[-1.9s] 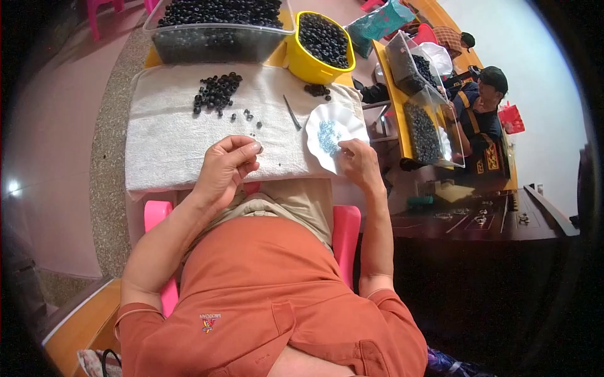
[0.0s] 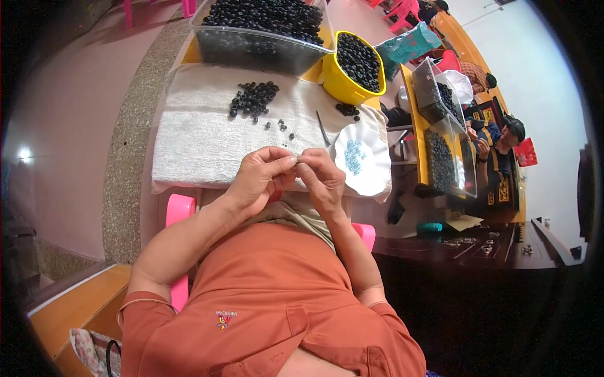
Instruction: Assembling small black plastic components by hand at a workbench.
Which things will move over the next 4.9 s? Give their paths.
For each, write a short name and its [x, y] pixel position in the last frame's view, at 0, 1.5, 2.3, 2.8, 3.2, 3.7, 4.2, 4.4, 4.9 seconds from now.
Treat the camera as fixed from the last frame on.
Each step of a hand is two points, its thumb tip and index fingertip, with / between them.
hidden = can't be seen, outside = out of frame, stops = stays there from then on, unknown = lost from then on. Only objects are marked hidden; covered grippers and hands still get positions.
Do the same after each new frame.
left hand: [290, 159]/[291, 158] [287, 153]/[287, 151] [283, 148]/[283, 146] stops
right hand: [299, 167]/[298, 161] [305, 152]/[303, 142] [289, 125]/[288, 120] [298, 132]/[297, 124] [302, 134]/[298, 127] [306, 140]/[302, 133] [309, 138]/[300, 132] [307, 141]/[299, 136] [297, 152]/[291, 145]

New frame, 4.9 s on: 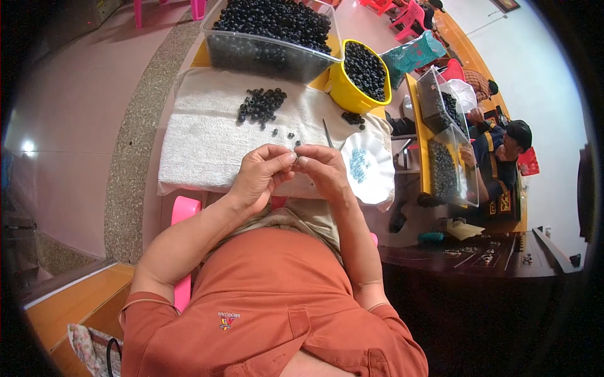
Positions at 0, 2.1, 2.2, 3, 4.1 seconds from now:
right hand: [303, 159]/[297, 152] [308, 161]/[308, 152] [308, 162]/[308, 152] [296, 167]/[298, 154] [289, 165]/[297, 153]

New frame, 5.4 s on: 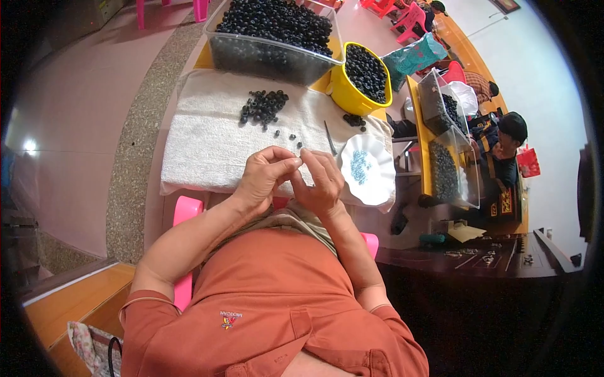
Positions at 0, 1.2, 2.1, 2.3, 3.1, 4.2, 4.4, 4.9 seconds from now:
small black plastic component: hidden hidden hidden hidden hidden [284, 116] [289, 123] [295, 153]
left hand: [295, 161]/[293, 158] [293, 159]/[293, 157] [302, 170]/[302, 167] [306, 175]/[305, 171] [304, 172]/[303, 171] [301, 167]/[299, 165] [293, 158]/[293, 157] [289, 153]/[289, 153]
right hand: [298, 165]/[303, 152] [298, 165]/[302, 153] [335, 108]/[337, 100] [294, 122]/[292, 115] [284, 117]/[283, 107] [284, 121]/[282, 111] [289, 130]/[290, 120] [297, 162]/[295, 152]

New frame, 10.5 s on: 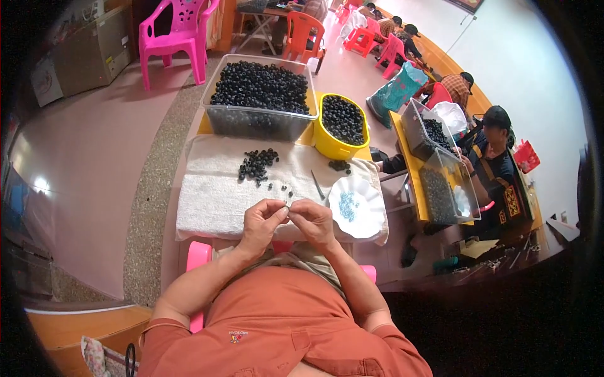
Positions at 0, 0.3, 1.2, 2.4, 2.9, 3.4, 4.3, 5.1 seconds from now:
small black plastic component: [288, 207] [288, 207] [287, 208] [286, 205] [288, 210] [275, 197] [286, 207] [284, 206]
right hand: [291, 216]/[291, 212] [291, 216]/[291, 212] [290, 218]/[292, 213] [289, 215]/[290, 207] [290, 218]/[293, 213] [301, 203]/[304, 200] [289, 217]/[287, 205] [289, 215]/[291, 194]

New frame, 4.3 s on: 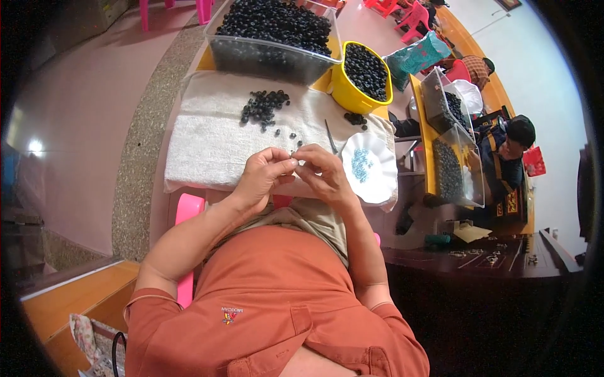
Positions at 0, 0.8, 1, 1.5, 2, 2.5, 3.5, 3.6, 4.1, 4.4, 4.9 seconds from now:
right hand: [296, 170]/[296, 157] [296, 168]/[302, 144] [303, 170]/[304, 152] [380, 165]/[377, 158] [373, 168]/[370, 160] [372, 167]/[370, 161] [372, 166]/[372, 163] [372, 167]/[373, 162] [378, 159]/[376, 153] stops

